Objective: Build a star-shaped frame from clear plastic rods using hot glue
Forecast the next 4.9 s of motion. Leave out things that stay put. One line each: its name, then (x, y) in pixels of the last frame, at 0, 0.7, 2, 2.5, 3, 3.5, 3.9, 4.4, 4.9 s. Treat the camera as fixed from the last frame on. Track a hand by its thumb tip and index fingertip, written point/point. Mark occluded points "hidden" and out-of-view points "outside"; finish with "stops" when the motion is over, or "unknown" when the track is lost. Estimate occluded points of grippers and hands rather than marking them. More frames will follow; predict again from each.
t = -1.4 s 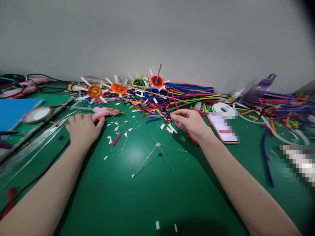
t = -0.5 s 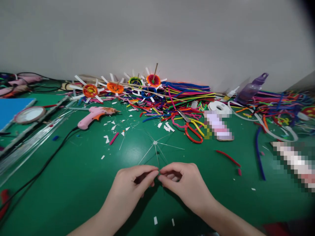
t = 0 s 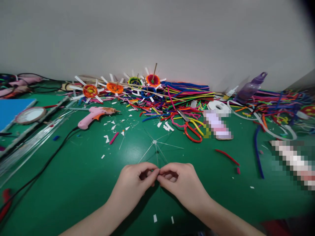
left hand: (158, 171)/(159, 177) (156, 164)/(156, 170) (153, 164)/(151, 171) (152, 165)/(151, 169) (149, 163)/(145, 171) unknown
right hand: (159, 177)/(156, 180) (180, 140)/(178, 149) (178, 141)/(176, 148) (174, 145)/(171, 143) (176, 144)/(174, 144) (185, 135)/(183, 137) (189, 130)/(187, 132) (184, 119)/(184, 121) (179, 117)/(180, 120)

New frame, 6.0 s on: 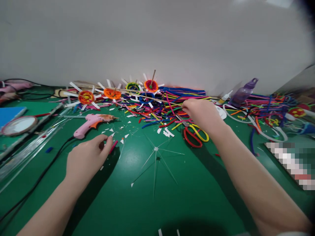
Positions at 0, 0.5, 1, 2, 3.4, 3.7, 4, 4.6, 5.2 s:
pink hot glue gun: (90, 122) (90, 122) (90, 122) hidden (110, 120) stops
clear plastic rod: hidden (141, 149) (144, 140) (152, 124) (148, 123) stops
left hand: (113, 139)/(109, 145) (131, 155)/(131, 149) (123, 147)/(126, 146) unknown
right hand: (185, 109)/(183, 112) (150, 149)/(149, 151) (162, 136)/(160, 137) (166, 127)/(164, 129) (162, 129)/(161, 131) stops

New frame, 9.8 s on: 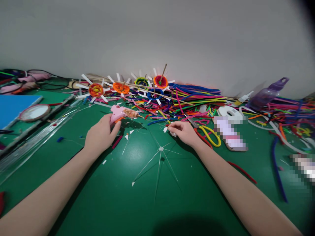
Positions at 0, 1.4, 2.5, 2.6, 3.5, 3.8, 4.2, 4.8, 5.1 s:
pink hot glue gun: (117, 114) (117, 114) (104, 111) (101, 110) (101, 117) stops
clear plastic rod: (155, 121) (155, 122) (157, 120) (158, 119) (154, 126) (150, 131) (147, 128) (145, 146) (146, 146)
left hand: (120, 122)/(115, 118) (120, 123)/(115, 117) (109, 119)/(100, 114) (107, 118)/(97, 116) (149, 136)/(148, 147) (159, 136)/(155, 145) (156, 137)/(150, 149) (138, 150)/(138, 149) (138, 153)/(139, 149)
right hand: (169, 129)/(168, 131) (169, 129)/(168, 131) (172, 125)/(171, 125) (172, 124)/(172, 125) (169, 136)/(171, 140) (165, 146)/(168, 150) (157, 154)/(159, 155) (192, 137)/(186, 142) (192, 138)/(188, 144)

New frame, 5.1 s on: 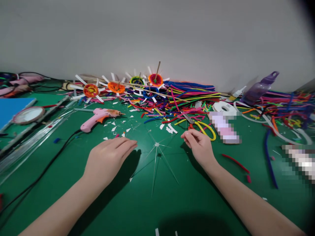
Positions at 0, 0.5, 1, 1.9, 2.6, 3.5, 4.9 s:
right hand: (186, 132)/(182, 138) (185, 134)/(182, 139) (183, 135)/(181, 142) (183, 135)/(181, 142) (177, 143)/(175, 142) (173, 149)/(169, 148) (173, 149)/(168, 149)

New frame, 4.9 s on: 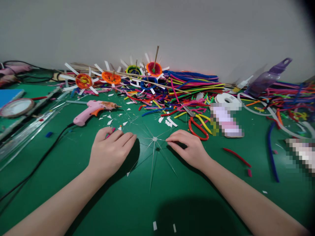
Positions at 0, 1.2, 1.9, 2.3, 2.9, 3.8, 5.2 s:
left hand: (129, 138)/(135, 138) (133, 140)/(134, 139) (134, 140)/(135, 139) (134, 140)/(135, 138) (132, 139)/(133, 135) (128, 139)/(130, 138) (122, 136)/(123, 134)
right hand: (171, 144)/(166, 143) (170, 144)/(166, 143) (170, 144)/(166, 143) (170, 145)/(166, 143) (189, 126)/(185, 123) (186, 116)/(185, 119) (161, 122)/(156, 121)

